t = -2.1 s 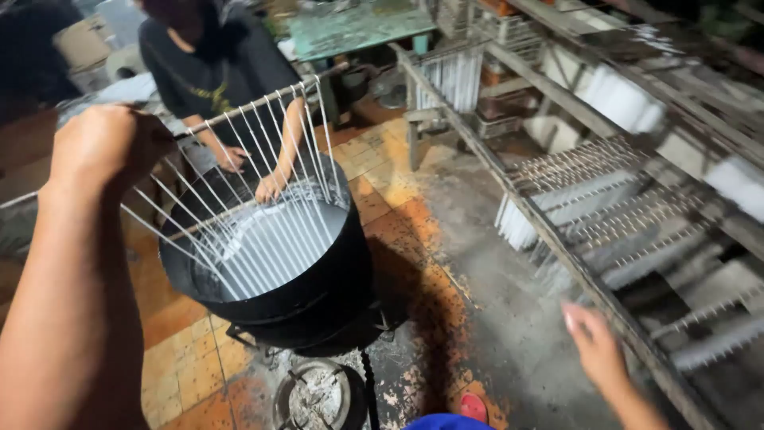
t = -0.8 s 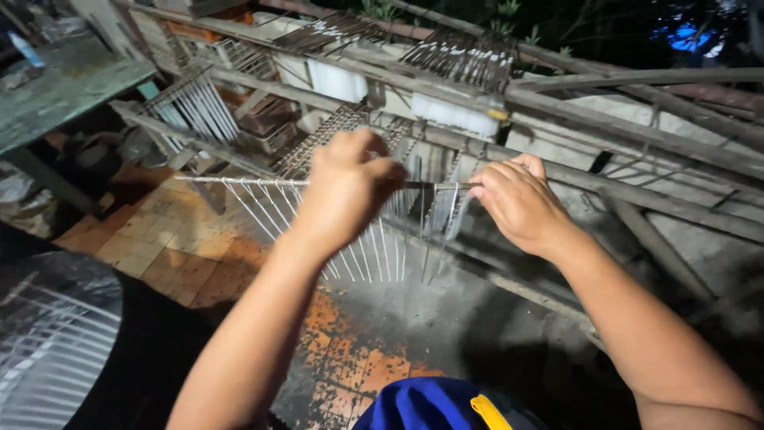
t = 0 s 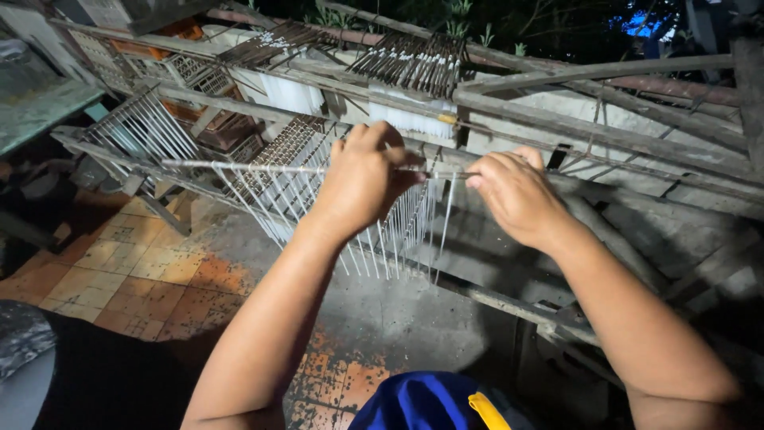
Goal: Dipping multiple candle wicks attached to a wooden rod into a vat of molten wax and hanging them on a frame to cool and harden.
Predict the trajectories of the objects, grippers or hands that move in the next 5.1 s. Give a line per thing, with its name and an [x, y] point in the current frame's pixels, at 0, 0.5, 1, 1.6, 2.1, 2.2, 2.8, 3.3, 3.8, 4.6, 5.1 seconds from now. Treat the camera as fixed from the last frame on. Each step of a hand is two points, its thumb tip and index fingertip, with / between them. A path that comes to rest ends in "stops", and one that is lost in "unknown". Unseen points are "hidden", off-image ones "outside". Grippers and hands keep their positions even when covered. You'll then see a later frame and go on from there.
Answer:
wooden rod with wax-coated wicks: [316, 173] [379, 140] [462, 146] [509, 133] [495, 166] [489, 178] [457, 206] [447, 203] stops
left hand: [416, 181]/[417, 171] [210, 149]/[222, 134] [323, 167]/[322, 161] [389, 168]/[385, 165] [420, 202]/[415, 208] [424, 214]/[419, 224] [428, 260]/[423, 260] stops
right hand: [472, 182]/[473, 180] [546, 137]/[537, 145] [633, 118]/[621, 123] [709, 131]/[719, 109] [609, 264]/[601, 256] [596, 280]/[592, 271] [582, 304]/[579, 295] [580, 307]/[576, 299] [578, 309]/[577, 299] [577, 306]/[576, 299] [571, 305]/[569, 297]

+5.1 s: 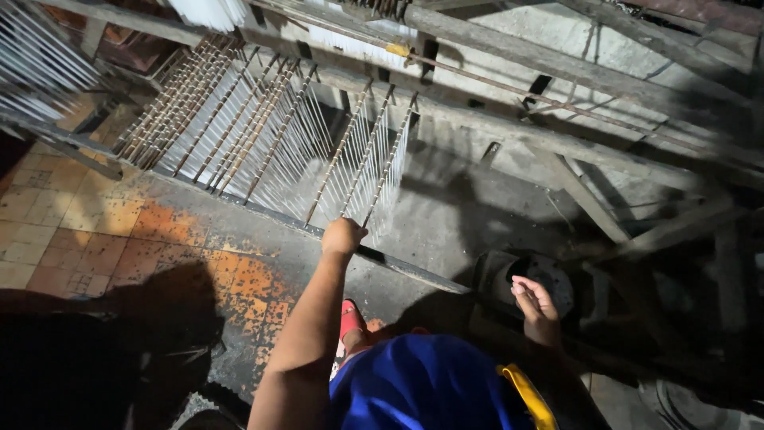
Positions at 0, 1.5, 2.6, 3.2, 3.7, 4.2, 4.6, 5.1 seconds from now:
wooden rod with thin wicks: [236, 118] [236, 118] [236, 118] [238, 110] [238, 111] [184, 58] [44, 44] outside
left hand: [365, 232]/[360, 230] [235, 230]/[236, 232] [216, 178]/[224, 182] [225, 181]/[226, 179] [230, 181]/[231, 180] [144, 140]/[153, 148] outside outside
right hand: [516, 286]/[516, 276] [442, 252]/[440, 244] [402, 242]/[402, 236] [397, 243]/[399, 237] [401, 247]/[403, 241] [406, 245]/[406, 237] [412, 258]/[407, 250] [352, 267]/[342, 262]

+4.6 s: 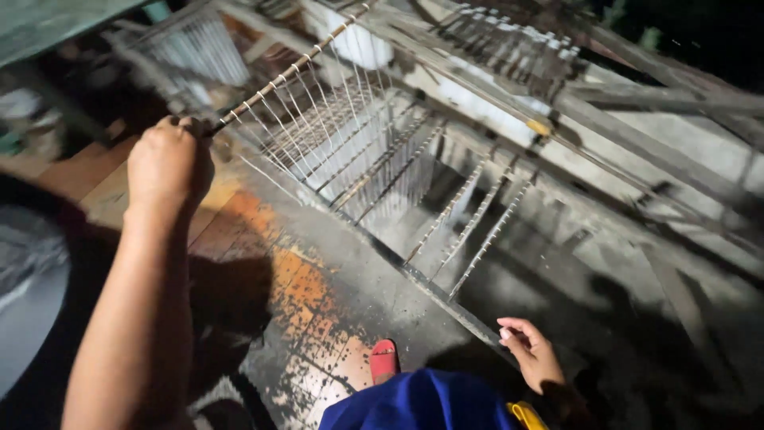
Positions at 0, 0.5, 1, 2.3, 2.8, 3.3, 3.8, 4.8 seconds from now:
wooden rod with thin wicks: [290, 72] [164, 267] outside outside outside outside outside [49, 315]
left hand: [195, 141]/[189, 143] [34, 386]/[28, 394] outside outside outside outside outside [44, 368]/[47, 369]
right hand: [505, 334]/[500, 323] [445, 323]/[434, 314] [218, 265]/[179, 246] outside outside outside [36, 217]/[34, 194] [88, 286]/[97, 284]

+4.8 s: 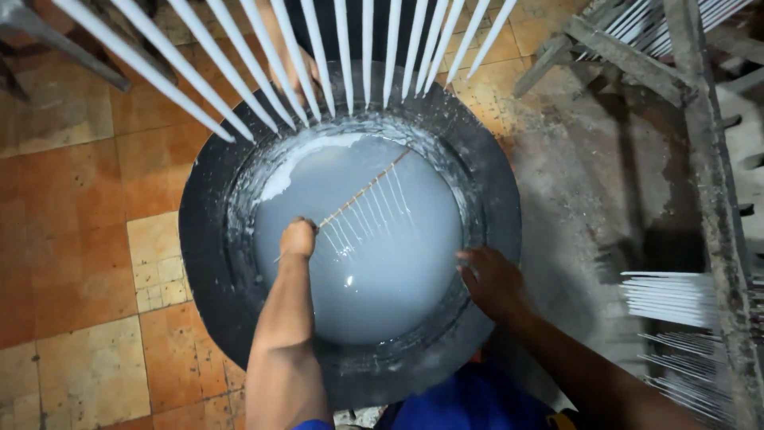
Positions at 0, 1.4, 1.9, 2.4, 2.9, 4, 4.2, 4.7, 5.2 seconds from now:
wooden rod with thin wicks: [358, 195] [364, 195] [385, 177] [451, 210] [504, 350] [359, 196] [356, 186] [375, 204] [442, 358]
left hand: [316, 229]/[315, 228] [311, 230]/[310, 228] [247, 244]/[255, 246] [179, 354]/[138, 342] unknown
right hand: [462, 265]/[457, 255] [456, 263]/[452, 252] [478, 240]/[475, 233] outside outside outside outside outside outside/[755, 148]

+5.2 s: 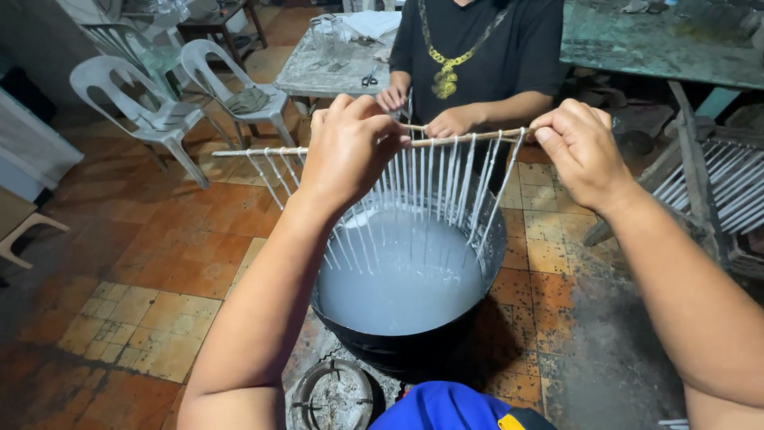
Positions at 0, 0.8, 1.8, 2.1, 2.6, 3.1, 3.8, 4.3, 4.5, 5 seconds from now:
wooden rod with thin wicks: [380, 146] [381, 155] [393, 159] [389, 160] [385, 174] [397, 172] [394, 208] [396, 255] [398, 264] [403, 265]
left hand: [409, 140]/[399, 137] [387, 159]/[384, 154] [336, 142]/[329, 133] [303, 159]/[303, 159] [321, 180]/[318, 188] [322, 187]/[319, 187] [332, 221]/[328, 216] [351, 263]/[348, 261] [364, 268]/[363, 266] [373, 277]/[370, 276]
right hand: [541, 129]/[532, 134] [535, 136]/[529, 135] [540, 139]/[530, 141] [535, 140]/[526, 144] [526, 155]/[512, 150] [527, 253]/[528, 271] [472, 311]/[472, 300] [513, 278]/[522, 280] [503, 267]/[521, 269] [509, 281]/[516, 282]

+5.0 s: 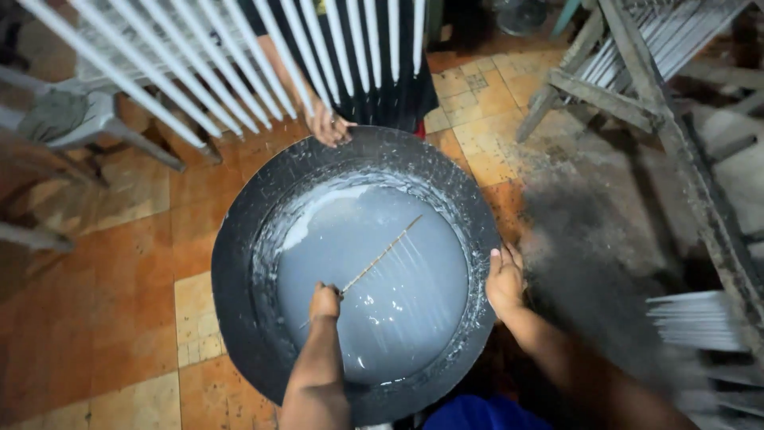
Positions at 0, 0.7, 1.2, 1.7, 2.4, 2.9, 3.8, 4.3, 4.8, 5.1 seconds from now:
wooden rod with thin wicks: [370, 265] [376, 266] [372, 260] [354, 275] [341, 308] [340, 358] [323, 416] [336, 319] [325, 276] [319, 271]
left hand: [344, 295]/[339, 293] [349, 296]/[346, 293] [329, 293]/[323, 290] [295, 315]/[288, 306] [284, 406]/[250, 330] [470, 323]/[461, 317] outside outside outside outside
right hand: [495, 250]/[499, 243] [496, 254]/[502, 241] [494, 247]/[498, 235] [473, 238]/[465, 212] [523, 234]/[511, 224] [553, 258]/[540, 246] [557, 215]/[539, 210] [552, 183]/[530, 192] [562, 182]/[539, 185] [574, 178]/[549, 178]

